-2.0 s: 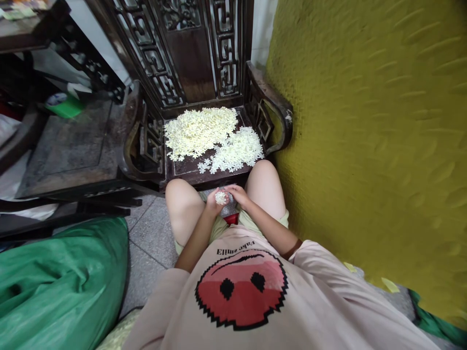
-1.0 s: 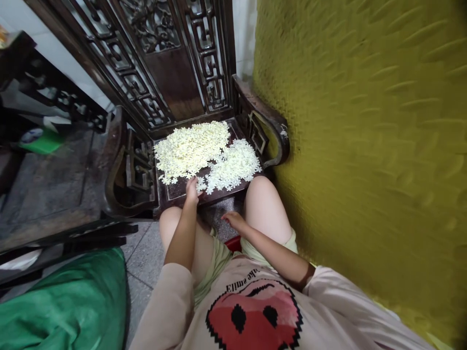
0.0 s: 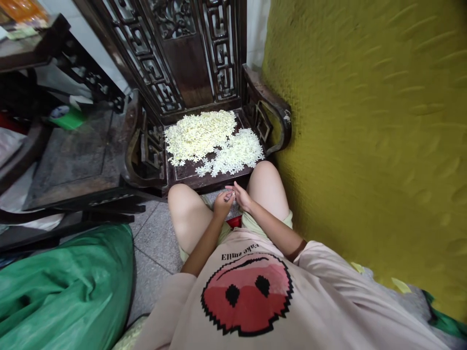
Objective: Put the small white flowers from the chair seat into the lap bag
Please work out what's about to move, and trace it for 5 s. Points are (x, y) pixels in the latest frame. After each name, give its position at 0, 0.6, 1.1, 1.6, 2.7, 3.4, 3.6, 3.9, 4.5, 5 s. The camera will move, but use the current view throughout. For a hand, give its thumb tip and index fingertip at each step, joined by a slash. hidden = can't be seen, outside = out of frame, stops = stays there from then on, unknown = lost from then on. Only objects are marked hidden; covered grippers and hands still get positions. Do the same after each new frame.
left hand: (234, 196)/(233, 193) (227, 192)/(227, 192) (226, 190)/(225, 192) (225, 189)/(224, 190) (226, 190)/(225, 191) (214, 193)/(214, 192) (218, 192)/(218, 193) (220, 191)/(220, 194) (224, 191)/(224, 189) (224, 191)/(225, 191)
right hand: (235, 181)/(225, 188) (228, 190)/(228, 192) stops

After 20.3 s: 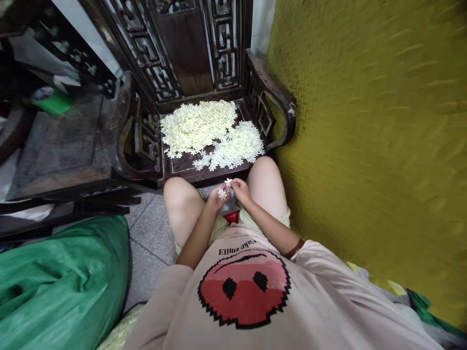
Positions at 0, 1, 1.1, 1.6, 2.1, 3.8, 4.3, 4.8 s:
right hand: (231, 182)/(230, 184) (228, 185)/(226, 186) (227, 185)/(225, 185) (227, 185)/(224, 185) (227, 185)/(224, 184) (229, 186)/(228, 187) (223, 188)/(224, 190) (225, 189)/(225, 192)

